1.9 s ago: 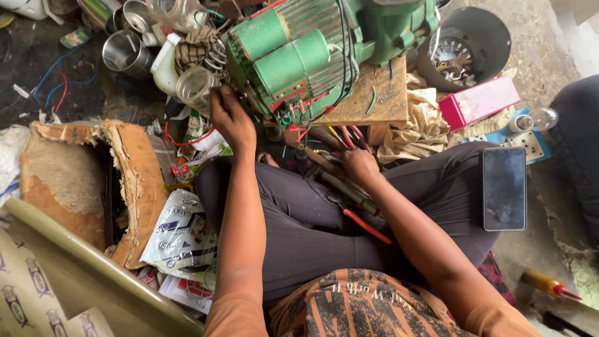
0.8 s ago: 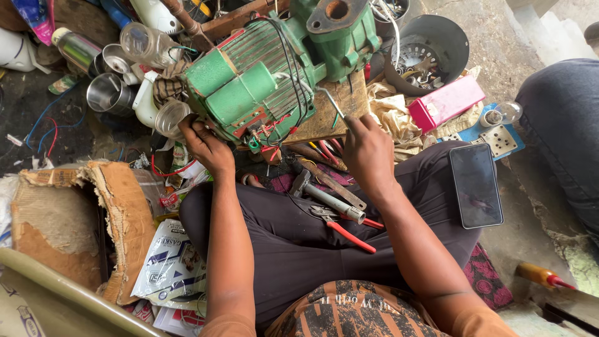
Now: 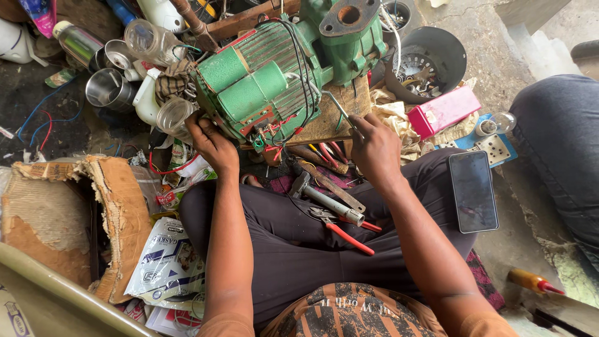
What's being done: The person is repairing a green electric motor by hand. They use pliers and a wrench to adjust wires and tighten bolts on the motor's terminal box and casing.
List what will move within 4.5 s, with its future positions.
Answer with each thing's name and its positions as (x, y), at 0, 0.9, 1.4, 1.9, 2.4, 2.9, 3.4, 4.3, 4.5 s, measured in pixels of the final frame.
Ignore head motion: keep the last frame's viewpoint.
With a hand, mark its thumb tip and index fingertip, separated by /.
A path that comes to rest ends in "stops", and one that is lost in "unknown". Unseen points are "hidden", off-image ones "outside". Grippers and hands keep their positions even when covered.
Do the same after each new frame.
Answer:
green electric pump motor: (277, 75) (289, 74) (288, 78) (289, 78) (271, 88) stops
silver offset ring wrench: (343, 112) (347, 111) (370, 128) (253, 173) (221, 152) (206, 159) (214, 157) (245, 182) (266, 178)
left hand: (203, 119)/(202, 110) (204, 114)/(219, 113) (211, 125)/(210, 117) (208, 120)/(221, 127) (230, 141)/(211, 127) (229, 139)/(213, 125) (233, 132)/(217, 125) (234, 154)/(223, 140) (208, 129)/(209, 116)
right hand: (353, 131)/(350, 117) (360, 134)/(356, 120) (379, 151)/(380, 137) (272, 190)/(262, 176) (254, 183)/(231, 152) (219, 191)/(222, 176) (237, 197)/(228, 165) (272, 203)/(251, 183) (296, 200)/(277, 181)

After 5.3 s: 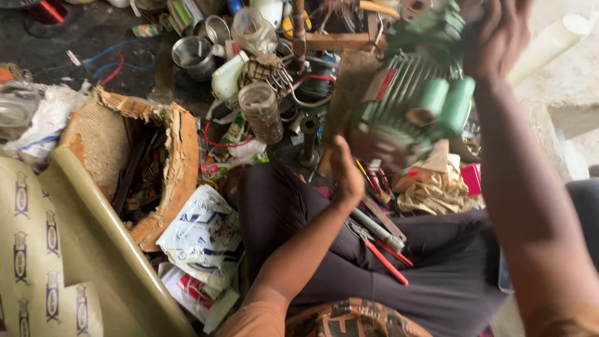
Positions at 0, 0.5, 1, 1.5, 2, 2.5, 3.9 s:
silver offset ring wrench: (391, 177) (417, 182) (389, 178) (394, 176) (394, 176) (391, 188) (430, 213)
left hand: (335, 134)/(342, 118) (360, 167)/(364, 163) (369, 171)/(366, 157) (365, 164)/(364, 157) (361, 164)/(365, 158) (369, 173)/(365, 162) (374, 71)/(376, 72)
right hand: (493, 5)/(493, 8) (442, 204)/(437, 201) (401, 187)/(407, 188) (402, 181)/(412, 183) (400, 182)/(410, 183) (397, 195)/(410, 201) (422, 218)/(424, 217)

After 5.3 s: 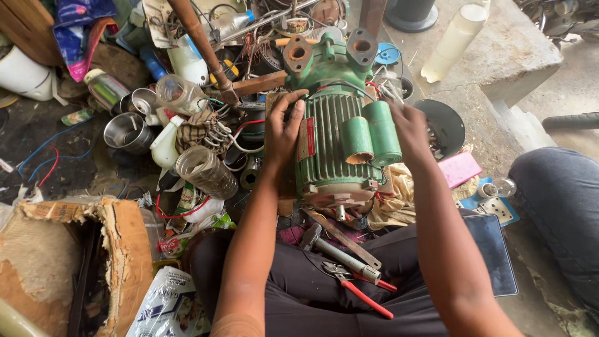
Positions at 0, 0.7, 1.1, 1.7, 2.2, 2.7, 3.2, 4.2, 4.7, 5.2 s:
green electric pump motor: (337, 126) (330, 124) (329, 128) (351, 132) (344, 134) (341, 125) (340, 129) stops
silver offset ring wrench: (388, 94) (375, 84) (346, 38) (280, 29) (281, 55) (282, 76) (286, 84) (292, 88) (295, 89) (268, 83)
left hand: (300, 102)/(305, 93) (293, 98)/(297, 92) (285, 99)/(293, 91) (308, 104)/(311, 97) (304, 100)/(313, 97) (300, 99)/(310, 98) (300, 98)/(308, 101) (296, 100)/(305, 94) stops
right hand: (390, 107)/(385, 115) (385, 102)/(382, 105) (344, 69)/(346, 68) (288, 91)/(290, 91) (211, 55)/(212, 43) (221, 25)/(245, 41) (236, 29)/(246, 46) (206, 70)/(209, 66) (223, 67)/(225, 66) (223, 14)/(242, 38)

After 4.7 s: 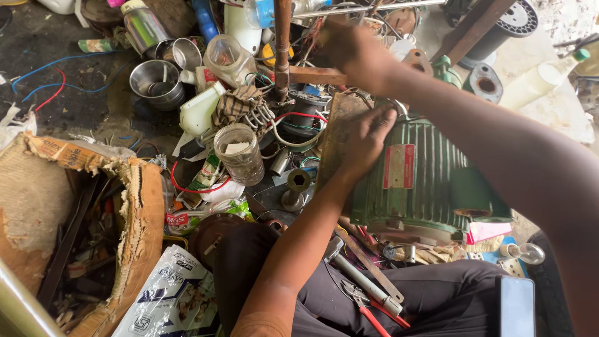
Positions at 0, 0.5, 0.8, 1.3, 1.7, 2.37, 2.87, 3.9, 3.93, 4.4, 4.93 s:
silver offset ring wrench: (398, 106) (398, 97) (398, 109) (402, 112) (405, 114) (394, 98) (399, 115) (412, 78) (423, 74) outside hidden
left hand: (391, 112)/(401, 108) (391, 112)/(403, 113) (391, 113)/(404, 113) (394, 115)/(400, 113) (394, 116)/(400, 115) (402, 122)/(402, 122) (420, 135)/(407, 131) (392, 114)/(395, 110) (393, 114)/(393, 108) (367, 253)/(382, 271) (403, 266)/(428, 273)
right hand: (328, 52)/(328, 52) (394, 3)/(391, 36) (338, 25)/(344, 43) (364, 26)/(368, 44) (356, 23)/(360, 41) (366, 15)/(370, 38) (337, 28)/(349, 64) (361, 30)/(367, 33) (370, 27)/(376, 30) (412, 334)/(416, 319) (358, 268)/(358, 253)

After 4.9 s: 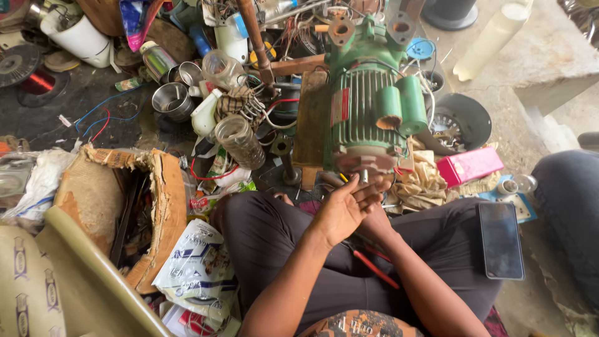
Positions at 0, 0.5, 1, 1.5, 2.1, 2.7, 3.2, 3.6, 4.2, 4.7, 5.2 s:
green electric pump motor: (370, 98) (361, 98) (356, 100) (358, 100) (351, 93) stops
left hand: (354, 177)/(377, 179) (368, 176)/(357, 181) (363, 171)/(353, 180) (352, 166)/(341, 169) (282, 113)/(291, 128) (279, 118)/(278, 117) (280, 123)/(278, 116) (278, 114)/(285, 130) (282, 119)/(281, 115) stops
right hand: (351, 214)/(349, 202) (350, 213)/(352, 203) (428, 82)/(437, 76) (378, 30)/(380, 27) (390, 49)/(419, 51) (390, 48)/(416, 55) (392, 50)/(416, 54) (390, 51)/(415, 58) (389, 48)/(415, 53) (392, 51)/(416, 55) (393, 52)/(416, 56)

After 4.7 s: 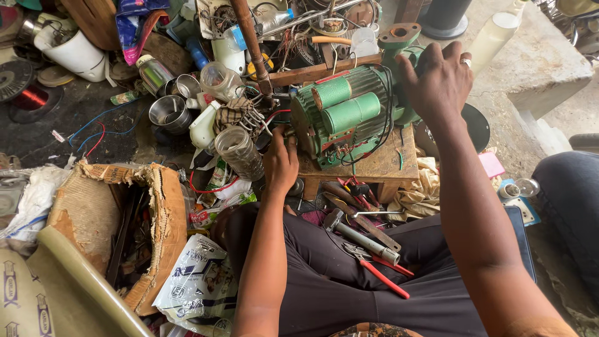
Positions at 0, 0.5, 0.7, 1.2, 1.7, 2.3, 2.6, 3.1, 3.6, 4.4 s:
green electric pump motor: (356, 105) (356, 105) (356, 104) (354, 105) (358, 108) (372, 87) (372, 89) (375, 85) (355, 89) (364, 96)
left hand: (290, 135)/(287, 127) (290, 132)/(287, 129) (284, 127)/(289, 143) (291, 133)/(286, 124) (302, 148)/(296, 151) (322, 161)/(327, 181) (320, 164)/(327, 186) (330, 169)/(319, 169) (299, 171)/(315, 182) (327, 176)/(311, 173)
right hand: (402, 62)/(426, 67) (402, 64)/(425, 67) (401, 63)/(426, 68) (403, 60)/(426, 58) (396, 57)/(411, 59) (447, 62)/(463, 40) (467, 126)/(468, 127) (443, 146)/(448, 140) (454, 147)/(453, 145) (466, 138)/(462, 131)

